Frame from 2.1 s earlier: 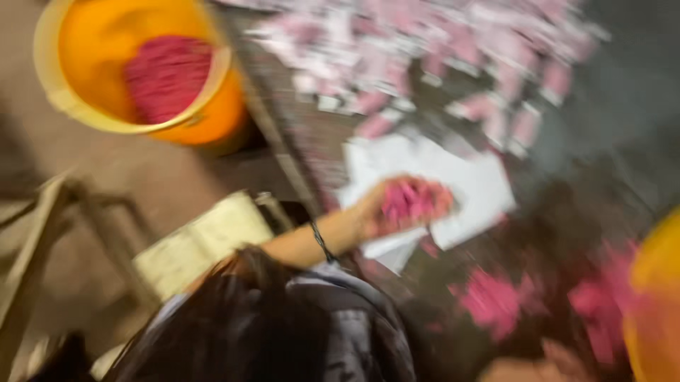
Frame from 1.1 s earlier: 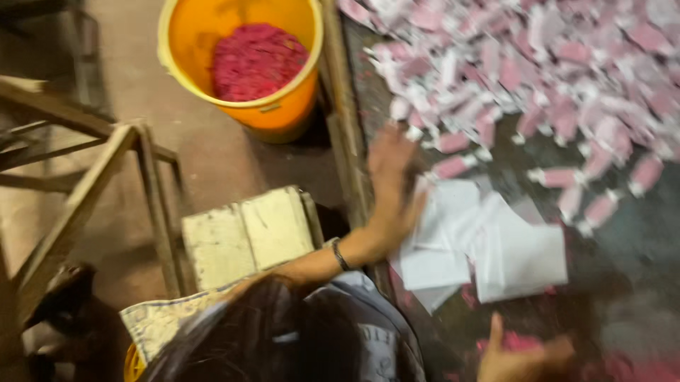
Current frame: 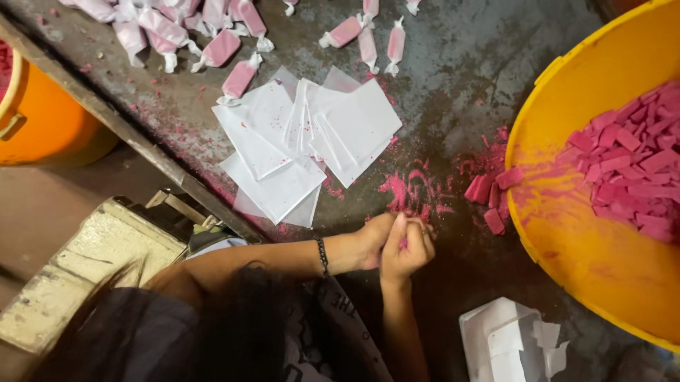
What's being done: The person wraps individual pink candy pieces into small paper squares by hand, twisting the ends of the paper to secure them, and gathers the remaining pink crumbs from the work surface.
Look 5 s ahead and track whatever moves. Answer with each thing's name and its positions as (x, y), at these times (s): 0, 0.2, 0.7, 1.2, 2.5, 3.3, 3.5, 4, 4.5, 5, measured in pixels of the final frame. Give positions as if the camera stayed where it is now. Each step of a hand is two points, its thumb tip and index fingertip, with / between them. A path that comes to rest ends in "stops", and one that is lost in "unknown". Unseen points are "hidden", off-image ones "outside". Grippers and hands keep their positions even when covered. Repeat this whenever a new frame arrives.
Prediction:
bunch of pink candy pieces: (488, 197) (488, 197) (491, 186) (480, 211) (467, 294) stops
handful of pink crumbs: (399, 242) (383, 245) (377, 235) (376, 220) (371, 218) (362, 213) (360, 213) (364, 222) (364, 221) (324, 213)
left hand: (409, 223)/(415, 229) (408, 219)/(405, 226) (393, 216)/(412, 224) (389, 199)/(410, 207) (387, 197)/(403, 205) (376, 195)/(389, 199) (375, 195)/(386, 200) (381, 205)/(393, 215) (382, 203)/(397, 212) (335, 191)/(353, 193)
right hand: (406, 211)/(396, 232) (396, 219)/(390, 221) (471, 190)/(517, 183) (460, 219)/(478, 214) (480, 242)/(499, 241) (471, 208)/(502, 198) (477, 183)/(504, 172) (465, 160)/(491, 139) (444, 162)/(452, 140) (447, 147)/(454, 132)

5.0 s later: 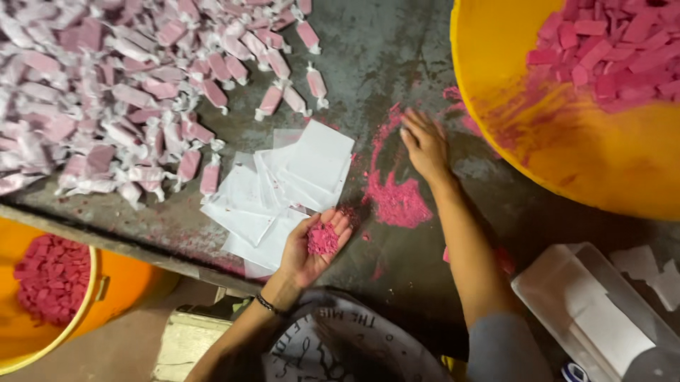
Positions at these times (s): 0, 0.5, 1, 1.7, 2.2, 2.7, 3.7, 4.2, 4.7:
handful of pink crumbs: (322, 239) (281, 223) (261, 225) (274, 226) (307, 216) (341, 218) (296, 203) hidden hidden
left hand: (318, 216)/(333, 211) (272, 201)/(283, 190) (248, 205)/(256, 193) (263, 206)/(275, 197) (302, 193)/(318, 186) (341, 194)/(362, 188) (281, 191)/(299, 178) (56, 375)/outside (78, 308)/(19, 327)
right hand: (401, 130)/(400, 115) (324, 246)/(330, 209) (326, 235)/(336, 201) (377, 160)/(399, 131) (376, 203)/(376, 185) (393, 172)/(398, 188) (320, 210)/(330, 192) unknown

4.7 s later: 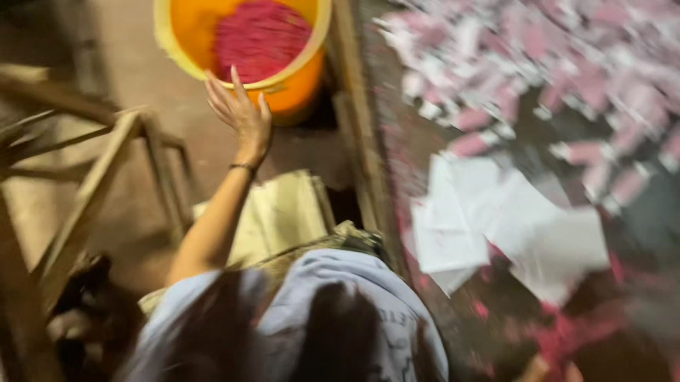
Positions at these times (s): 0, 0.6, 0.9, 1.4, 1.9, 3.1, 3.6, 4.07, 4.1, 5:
stack of white paper squares: (555, 248) (555, 248) (555, 248) (555, 248) (555, 248) (580, 243) (579, 249) (590, 243) (590, 242) (478, 217)
handful of pink crumbs: (560, 337) (560, 337) (560, 337) (560, 337) (560, 337) (560, 337) (560, 337) (560, 337) (560, 337) (575, 325)
left hand: (264, 99)/(235, 72) (455, 235)/(479, 208) (464, 231)/(487, 216) (455, 229)/(481, 209) (479, 245)/(500, 218) (517, 222)/(507, 217) (506, 232)/(501, 217) (541, 282)/(574, 263) (555, 276)/(570, 258) (552, 266)/(575, 248)
right hand: (531, 358)/(559, 357) (483, 276)/(508, 263) (446, 272)/(479, 255) (440, 296)/(475, 275) (469, 280)/(500, 265) (467, 246)/(500, 233) (460, 282)/(504, 274) (496, 356)/(545, 369) (498, 362)/(546, 374) (546, 305)/(619, 347)

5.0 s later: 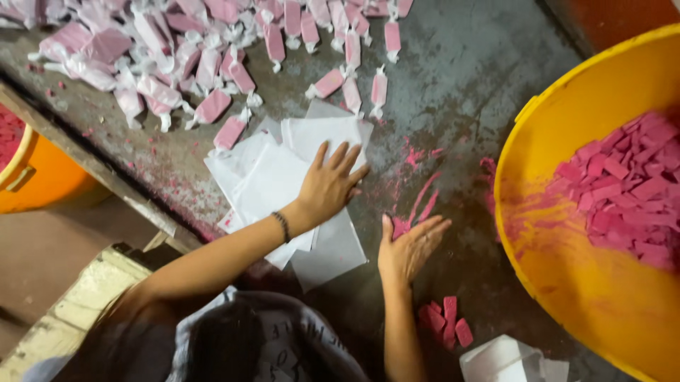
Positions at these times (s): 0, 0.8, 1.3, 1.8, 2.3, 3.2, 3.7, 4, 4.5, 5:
stack of white paper squares: (278, 193) (254, 204) stops
handful of pink crumbs: (404, 224) (421, 166) (431, 162) (442, 159) (452, 155) (443, 191) (425, 196) (414, 199) hidden hidden
left hand: (362, 193)/(369, 167) (392, 234)/(401, 167) (447, 203)/(456, 135) (447, 182)/(454, 129) (446, 189)/(455, 132) (445, 191)/(447, 168) (373, 145)/(378, 140) (377, 161)/(387, 155) (379, 162)/(391, 159) (382, 180)/(402, 190)
right hand: (384, 220)/(439, 217) (458, 210)/(493, 219) (452, 185)/(490, 183) (462, 158)/(504, 161) (457, 151)/(459, 142) (474, 195)/(476, 183) (403, 183)/(411, 173) (391, 200)/(442, 190) (397, 177)/(406, 183) (380, 189)/(373, 207)

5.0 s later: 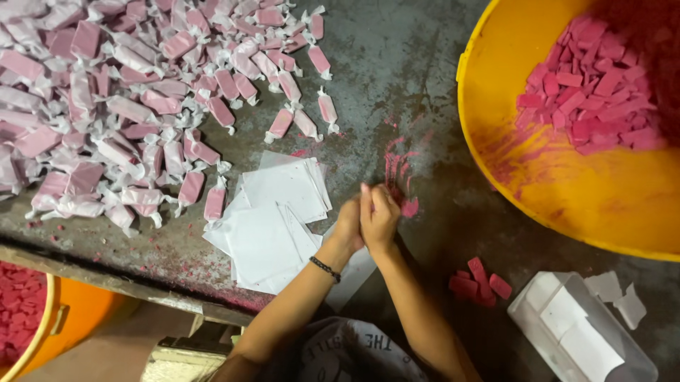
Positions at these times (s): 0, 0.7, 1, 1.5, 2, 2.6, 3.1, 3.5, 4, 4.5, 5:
left hand: (364, 175)/(385, 176) (345, 174)/(358, 170) (338, 174)/(350, 170) (343, 176)/(357, 172) (349, 182)/(367, 177) (334, 175)/(348, 169) (335, 171)/(350, 167) stops
right hand: (363, 184)/(365, 201) (375, 209)/(422, 189) (377, 146)/(404, 129) (406, 209)/(403, 201) (355, 206)/(346, 196) (365, 181)/(419, 161) (391, 122)/(392, 110) (410, 167)/(422, 149) (378, 174)/(377, 152) (373, 189)/(414, 169) (378, 155)/(385, 140)

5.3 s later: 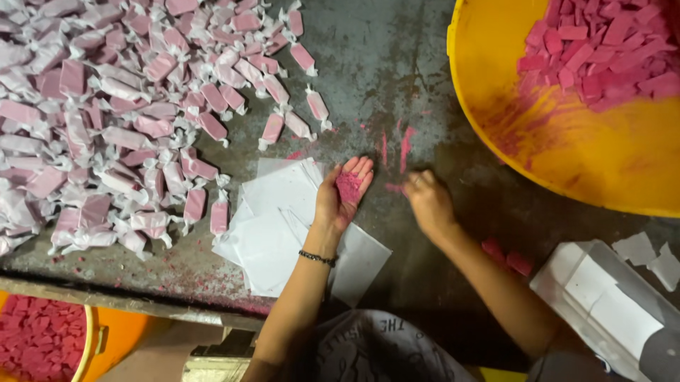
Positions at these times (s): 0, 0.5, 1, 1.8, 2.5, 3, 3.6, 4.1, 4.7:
bunch of pink candy pieces: (506, 259) (506, 259) (506, 259) (506, 259) hidden hidden (484, 235) (462, 224) (462, 224)
single pink candy piece: hidden hidden hidden hidden hidden hidden hidden (450, 155) (438, 177)
single translucent paper square: (358, 262) (358, 262) (358, 262) (358, 262) (358, 262) (358, 262) (358, 262) (369, 244) (416, 165)
handful of pink crumbs: (348, 188) (352, 190) (341, 187) (338, 181) (180, 233) hidden hidden hidden hidden
left hand: (341, 165)/(357, 159) (347, 167)/(364, 161) (333, 166)/(349, 158) (330, 160)/(346, 152) (164, 229)/(174, 209) outside (188, 259)/(172, 249) (364, 218)/(351, 200) (386, 172)/(381, 176)
right hand: (408, 187)/(405, 183) (382, 193)/(364, 178) (385, 135)/(431, 121) (401, 182)/(396, 180) unknown

